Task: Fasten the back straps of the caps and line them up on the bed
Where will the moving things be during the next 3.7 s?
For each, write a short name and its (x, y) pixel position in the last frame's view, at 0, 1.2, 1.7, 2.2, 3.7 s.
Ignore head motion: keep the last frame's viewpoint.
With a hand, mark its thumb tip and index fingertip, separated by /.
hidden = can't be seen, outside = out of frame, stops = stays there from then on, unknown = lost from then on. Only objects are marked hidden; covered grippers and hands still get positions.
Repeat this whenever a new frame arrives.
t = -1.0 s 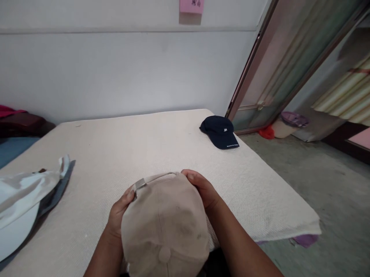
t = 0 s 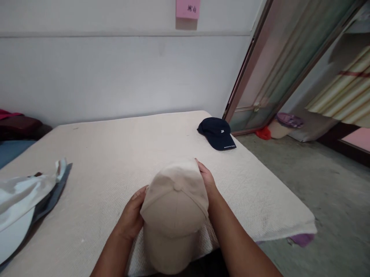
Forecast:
beige cap: (174, 214) (183, 130) (189, 137) stops
left hand: (150, 191)/(154, 190) (132, 183)/(136, 177) (132, 184)/(133, 180) (112, 187)/(110, 187) unknown
right hand: (193, 159)/(188, 162) (196, 144)/(198, 143) (200, 144)/(204, 146) (193, 168)/(193, 165) (189, 170)/(189, 168)

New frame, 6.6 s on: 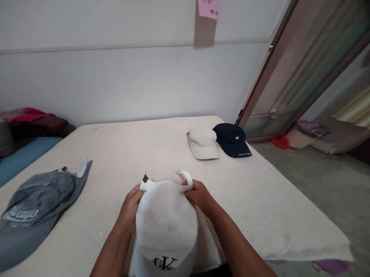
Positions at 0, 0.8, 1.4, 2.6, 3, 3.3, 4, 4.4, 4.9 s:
white CK cap: (166, 227) (173, 228) (178, 236) (183, 245) (181, 246) (181, 247) (182, 250) (182, 251) (181, 254)
left hand: (150, 193)/(153, 187) (153, 186)/(152, 185) (169, 198)/(171, 201) (164, 197)/(166, 202) (163, 200)/(163, 203) (164, 202)/(161, 203) (168, 202)/(169, 207) (169, 202)/(168, 209) (170, 205)/(170, 212)
right hand: (187, 194)/(182, 191) (191, 177)/(189, 184) (196, 180)/(194, 176) (184, 190)/(184, 196) (181, 197)/(183, 203) (181, 199)/(183, 205) (180, 201)/(179, 206) (182, 203)/(179, 205) (179, 205)/(177, 210)

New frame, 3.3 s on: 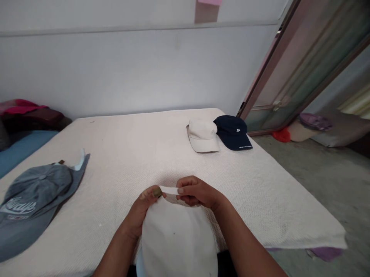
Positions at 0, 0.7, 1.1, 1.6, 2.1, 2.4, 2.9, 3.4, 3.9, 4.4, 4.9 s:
white CK cap: (179, 239) (179, 241) (180, 242) (179, 245) (180, 246) (181, 246) (182, 245) (182, 247) (178, 241) (178, 244) (177, 245)
left hand: (161, 195)/(159, 196) (166, 195)/(166, 200) (167, 195)/(166, 202) (168, 198)/(167, 204) (169, 197)/(169, 206) (172, 200)/(175, 200) (170, 201)/(173, 200) (171, 206)/(177, 200) (163, 194)/(164, 197) (170, 203)/(167, 203) (169, 203)/(169, 199)
right hand: (179, 192)/(181, 197) (178, 194)/(177, 199) (180, 196)/(177, 198) (177, 198)/(175, 203) (176, 199)/(175, 200) (174, 200)/(167, 196) (176, 197)/(168, 193) (176, 199)/(169, 196) (179, 196)/(177, 197) (176, 195)/(180, 197) (174, 195)/(176, 197)

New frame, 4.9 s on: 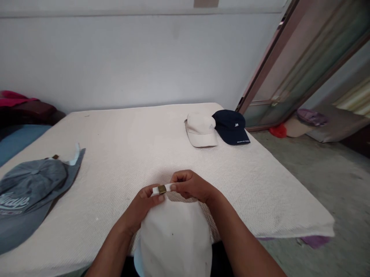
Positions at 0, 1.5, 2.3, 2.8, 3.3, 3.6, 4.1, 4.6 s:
white CK cap: (175, 236) (176, 239) (177, 241) stops
left hand: (166, 196)/(166, 193) (166, 197)/(170, 192) (169, 200)/(168, 191) (168, 190)/(176, 194) (168, 188)/(176, 196) (169, 189)/(176, 194) (162, 190)/(166, 191) (168, 193)/(174, 198)
right hand: (171, 188)/(174, 190) (171, 190)/(167, 187) (168, 194)/(166, 190) (169, 192)/(166, 189) (173, 188)/(169, 186) (170, 190)/(167, 187) (171, 195)/(168, 190) (169, 196)/(167, 192)

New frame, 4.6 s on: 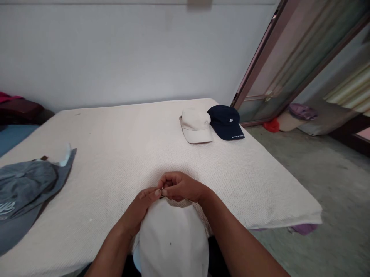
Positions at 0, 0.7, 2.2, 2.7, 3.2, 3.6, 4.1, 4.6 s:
white CK cap: (173, 240) (173, 238) (176, 218) (166, 208) (168, 200) (140, 174) (146, 133) (167, 125)
left hand: (162, 190)/(168, 195) (162, 187)/(171, 193) (151, 186)/(160, 185) (140, 177)/(149, 174) (146, 178)/(151, 175) (115, 169)/(121, 155) (124, 168)/(135, 165) (139, 173)/(144, 171)
right hand: (163, 194)/(161, 190) (162, 189)/(158, 187) (185, 161)/(182, 158) (185, 160)/(181, 155) (192, 152)/(188, 149) (172, 172)/(164, 169) (170, 150)/(166, 145) (175, 138)/(178, 137)

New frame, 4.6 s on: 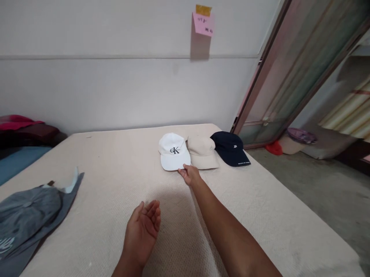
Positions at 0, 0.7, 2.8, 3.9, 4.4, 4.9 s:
grey cap with white lettering: (26, 225) (26, 225) (26, 225) (27, 229) outside outside
left hand: (148, 205)/(153, 203) (135, 222)/(136, 220) unknown

